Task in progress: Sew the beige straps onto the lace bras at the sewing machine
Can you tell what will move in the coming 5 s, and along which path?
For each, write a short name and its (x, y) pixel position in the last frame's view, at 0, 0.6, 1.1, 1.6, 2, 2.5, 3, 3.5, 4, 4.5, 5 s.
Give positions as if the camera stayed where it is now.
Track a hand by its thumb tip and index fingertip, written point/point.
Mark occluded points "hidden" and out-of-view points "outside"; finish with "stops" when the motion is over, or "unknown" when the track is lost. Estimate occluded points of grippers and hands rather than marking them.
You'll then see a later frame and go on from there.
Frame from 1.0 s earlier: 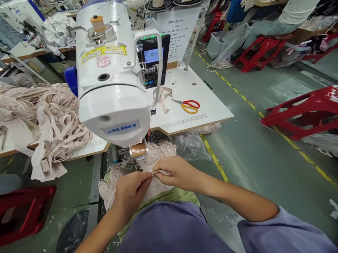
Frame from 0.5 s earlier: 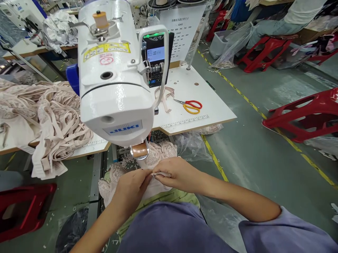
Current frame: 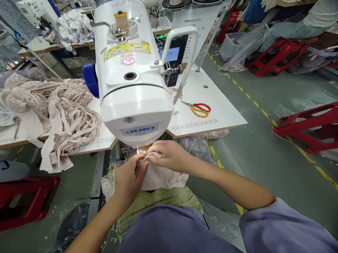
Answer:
beige lace bra with strap: (157, 174) (155, 170) (152, 169) (157, 164) (159, 163) (160, 163) (160, 162) (153, 161) (125, 206) (132, 191) (136, 191)
left hand: (144, 163)/(145, 158) (139, 161)/(144, 153) (135, 158)/(144, 153) (142, 158)/(147, 150) (141, 158)/(146, 150) (142, 158)/(146, 149) (140, 159)/(144, 149) (137, 159)/(136, 155) (117, 185)/(119, 192) (125, 179)/(131, 183) (128, 180)/(134, 179)
right hand: (152, 157)/(155, 160) (150, 154)/(146, 148) (154, 157)/(153, 143) (154, 145)/(145, 138) (154, 143)/(145, 136) (155, 142)/(146, 135) (155, 142)/(147, 133) (157, 148)/(156, 145) (127, 191)/(120, 181) (131, 185)/(128, 186) (132, 179)/(128, 173)

